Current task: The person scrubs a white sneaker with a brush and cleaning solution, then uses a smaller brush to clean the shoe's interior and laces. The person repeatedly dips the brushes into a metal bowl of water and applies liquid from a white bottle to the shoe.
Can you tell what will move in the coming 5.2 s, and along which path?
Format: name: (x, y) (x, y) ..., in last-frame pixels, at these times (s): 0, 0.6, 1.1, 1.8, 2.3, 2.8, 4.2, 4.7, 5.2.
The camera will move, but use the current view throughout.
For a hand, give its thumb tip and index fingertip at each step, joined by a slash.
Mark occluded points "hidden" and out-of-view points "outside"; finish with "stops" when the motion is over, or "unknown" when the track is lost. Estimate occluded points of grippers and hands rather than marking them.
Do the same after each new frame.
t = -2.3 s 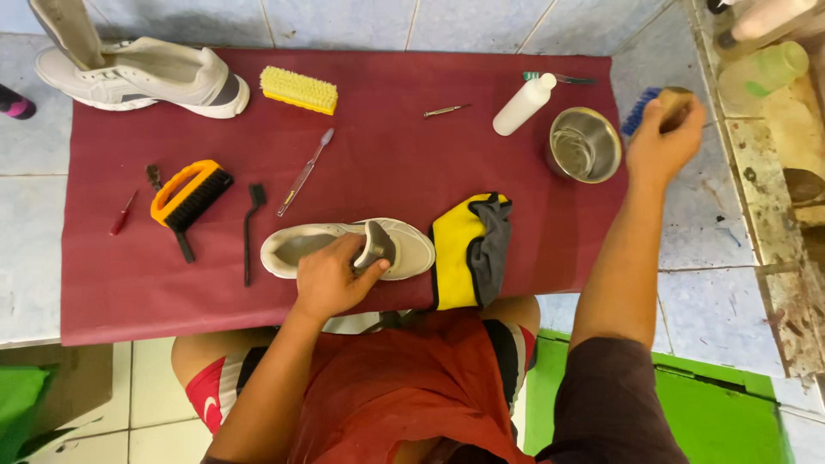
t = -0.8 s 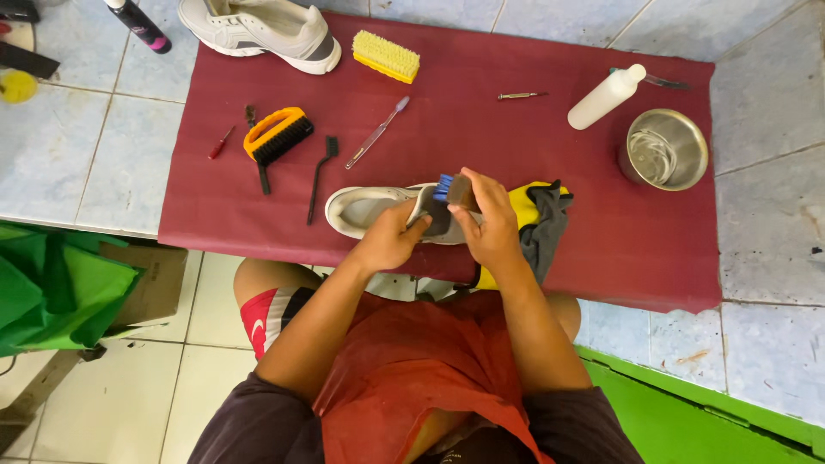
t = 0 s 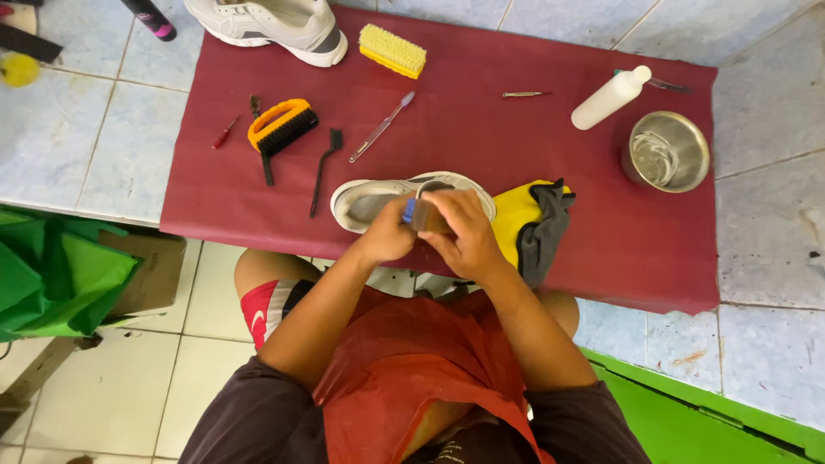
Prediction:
wooden brush with blue bristles: (421, 215) (460, 192) (462, 190) (416, 224) (458, 176) (442, 200) (467, 179) (467, 186) (469, 196)
left hand: (424, 228)/(439, 220) (426, 196)/(431, 196) (419, 188)/(427, 188) (413, 196)/(436, 203) (420, 192)/(440, 193) (411, 191)/(431, 198) (418, 193)/(443, 195) (420, 193)/(439, 191) (428, 181)/(442, 185)
right hand: (416, 240)/(423, 200) (453, 212)/(473, 181) (455, 209)/(471, 175) (407, 252)/(412, 212) (448, 193)/(469, 159) (432, 218)/(446, 181) (458, 191)/(482, 165) (459, 197)/(483, 168) (461, 209)/(482, 181)

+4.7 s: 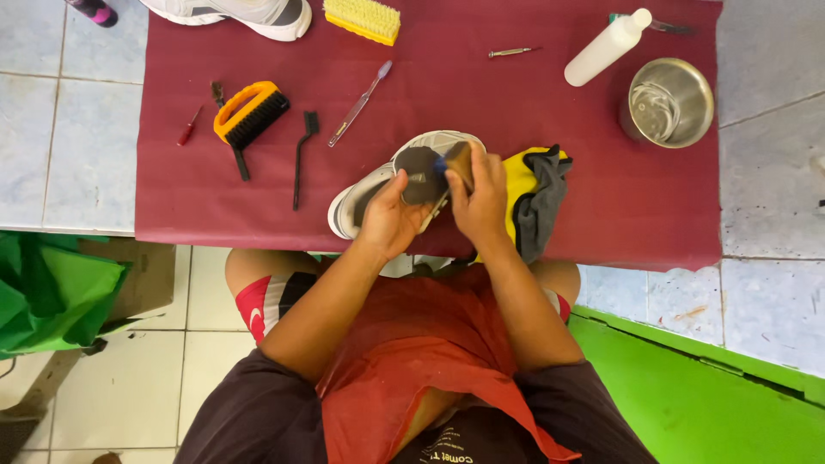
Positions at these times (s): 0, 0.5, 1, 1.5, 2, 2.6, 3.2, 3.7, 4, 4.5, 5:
wooden brush with blue bristles: (455, 164) (458, 173) (452, 143) (474, 125) (485, 160) (420, 186) (430, 172) (408, 211) (415, 205) (433, 162) (438, 170)
left hand: (406, 175)/(426, 171) (413, 162)/(428, 163) (415, 167)/(430, 171) (411, 166)/(427, 169) (437, 180)/(437, 183) (434, 206)/(442, 196) (437, 205)/(444, 201) (437, 196)/(442, 200) (436, 209)/(437, 196) (430, 195)/(438, 192) (431, 196)/(440, 191)
right hand: (447, 176)/(471, 142) (451, 188)/(471, 156) (444, 156)/(466, 127) (461, 134)/(489, 103) (486, 184)/(508, 144) (411, 198)/(416, 181) (428, 180)/(429, 174) (396, 228)/(403, 211) (404, 219)/(412, 205) (430, 169)/(435, 166) (430, 173)/(437, 170)

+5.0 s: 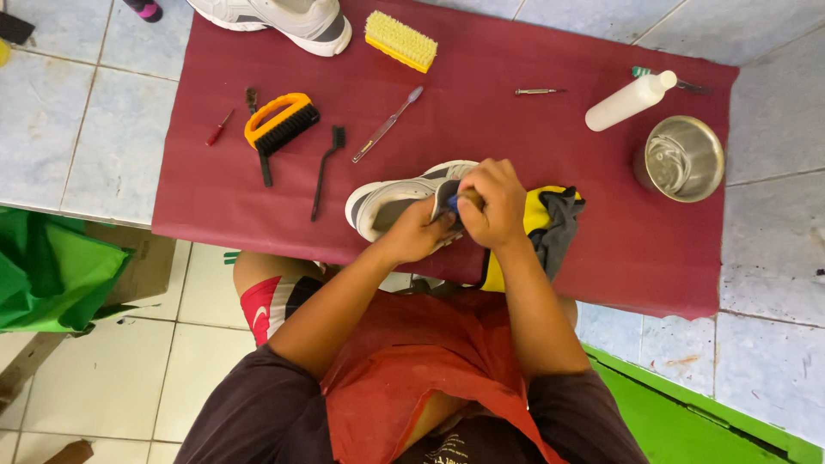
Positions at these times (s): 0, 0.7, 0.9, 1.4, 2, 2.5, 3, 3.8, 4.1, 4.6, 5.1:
wooden brush with blue bristles: (465, 201) (463, 189) (470, 199) (455, 214) (448, 207) (465, 183) (465, 212) (452, 203) (450, 205) (463, 199) (454, 217)
left hand: (452, 223)/(461, 219) (450, 218)/(460, 212) (454, 221)/(463, 221) (457, 217)/(463, 214) (452, 224)/(458, 217) (451, 221)/(459, 221) (457, 230)/(464, 220) (445, 178)/(469, 189) stops
right hand: (457, 203)/(464, 201) (459, 192)/(461, 192) (464, 200)/(467, 201) (454, 219)/(454, 218) (448, 212)/(449, 212) (468, 183)/(469, 186) (459, 213)/(465, 217) (454, 212)/(455, 216) (452, 213)/(452, 216) (463, 199)/(467, 201) (451, 219)/(455, 225)

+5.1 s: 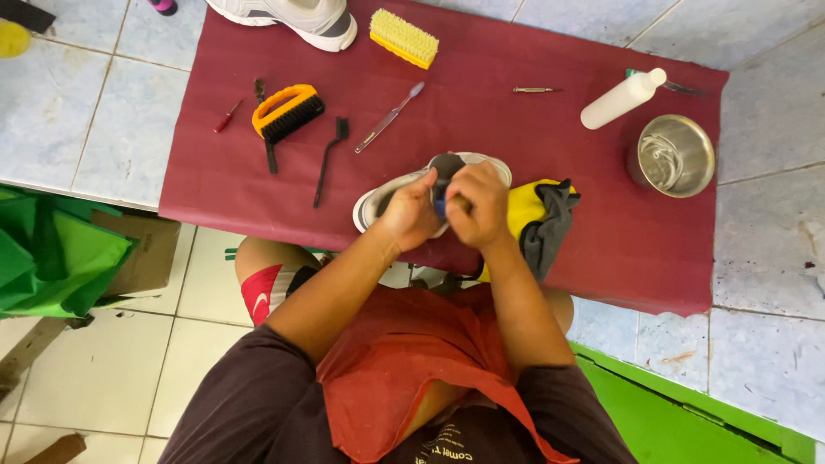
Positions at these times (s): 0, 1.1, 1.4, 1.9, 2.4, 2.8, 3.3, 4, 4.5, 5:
white sneaker with gray tongue: (429, 193) (446, 189) (451, 188) (444, 188) (449, 187) (457, 193) (468, 195) (461, 197) (460, 197) (455, 194)
wooden brush with blue bristles: (452, 205) (617, 215) (604, 183) (596, 184) stops
white plastic bottle: (621, 99) (621, 99) (621, 99) (621, 99) (609, 112) (661, 220) (646, 225) (655, 221) (664, 224) (645, 191)
left hand: (440, 166)/(469, 179) (422, 166)/(451, 165) (424, 168)/(453, 167) (423, 168)/(451, 167) (431, 168)/(452, 166) (438, 170)/(451, 163) (445, 172)/(462, 166) (433, 175)/(459, 166) (436, 181)/(465, 176) (440, 175)/(469, 174)
right hand: (449, 202)/(453, 208) (616, 206)/(636, 199) (590, 192)/(625, 194) (632, 172)/(659, 154) (651, 78)/(660, 72) (713, 213)/(715, 210) (703, 235)/(700, 219) (727, 231)/(703, 217) (685, 235)/(715, 211) (638, 212)/(663, 185)

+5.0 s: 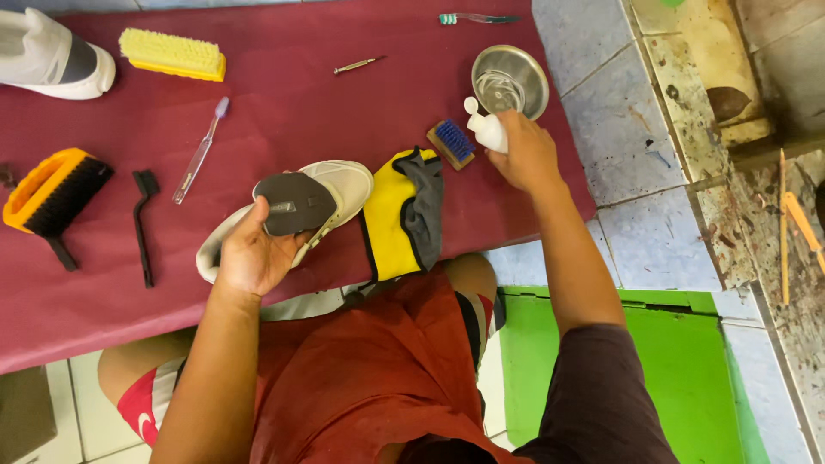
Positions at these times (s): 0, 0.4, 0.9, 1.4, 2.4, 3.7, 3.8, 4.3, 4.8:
white sneaker with gray tongue: (287, 217) (287, 217) (288, 215) (290, 217) (292, 217) (284, 228) (283, 230) (276, 225) (271, 227)
wooden brush with blue bristles: (451, 143) (451, 143) (451, 143) (451, 143) (451, 143) (314, 251) (336, 203) (305, 252) (291, 248)
white plastic bottle: (495, 134) (502, 122) (517, 147) (516, 82) (438, 47) stops
left hand: (258, 204)/(295, 189) (264, 206)/(296, 191) (257, 201)/(295, 187) (267, 208)/(301, 194) (265, 206)/(301, 194) (282, 210)/(299, 210) (283, 210)/(306, 208) (270, 204)/(304, 203) (259, 189)/(303, 202)
right hand: (490, 159)/(499, 124) (495, 140)/(487, 121) (510, 167)/(505, 145) (500, 82)/(571, 37) (462, 97)/(500, 64) (290, 286)/(301, 247) (308, 228)/(322, 208) (281, 279)/(294, 249) (269, 265)/(284, 252)

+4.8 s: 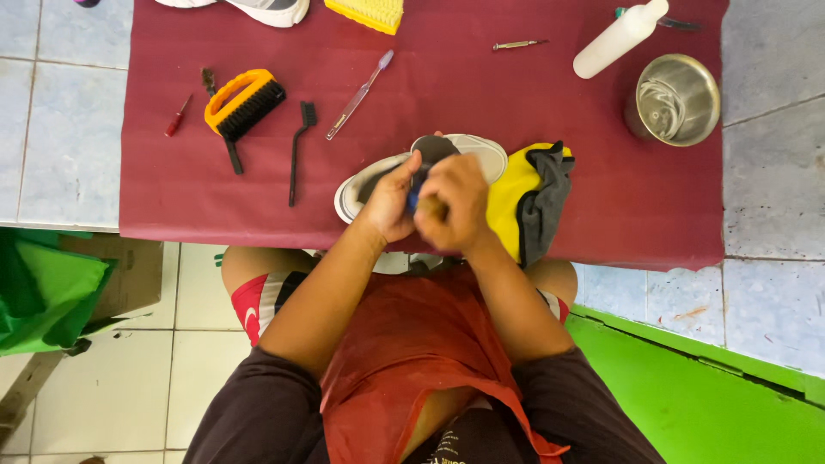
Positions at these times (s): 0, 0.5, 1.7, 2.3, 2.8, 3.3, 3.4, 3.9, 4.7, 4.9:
wooden brush with blue bristles: (427, 204) (456, 160) (435, 184) (443, 199) (524, 158) (481, 191) (519, 162) (471, 187) (521, 170) (498, 167)
left hand: (422, 142)/(453, 164) (422, 159)/(459, 169) (425, 166)/(458, 181) (435, 155)/(448, 158) (424, 165)/(440, 174) stops
right hand: (415, 214)/(427, 206) (446, 161)/(456, 163) (423, 190)/(437, 187) (438, 205)/(448, 204) (512, 158)/(528, 159) (472, 197)/(482, 187) (508, 169)/(525, 163) (463, 193)/(476, 187) (514, 171)/(526, 169) (488, 174)/(504, 168)

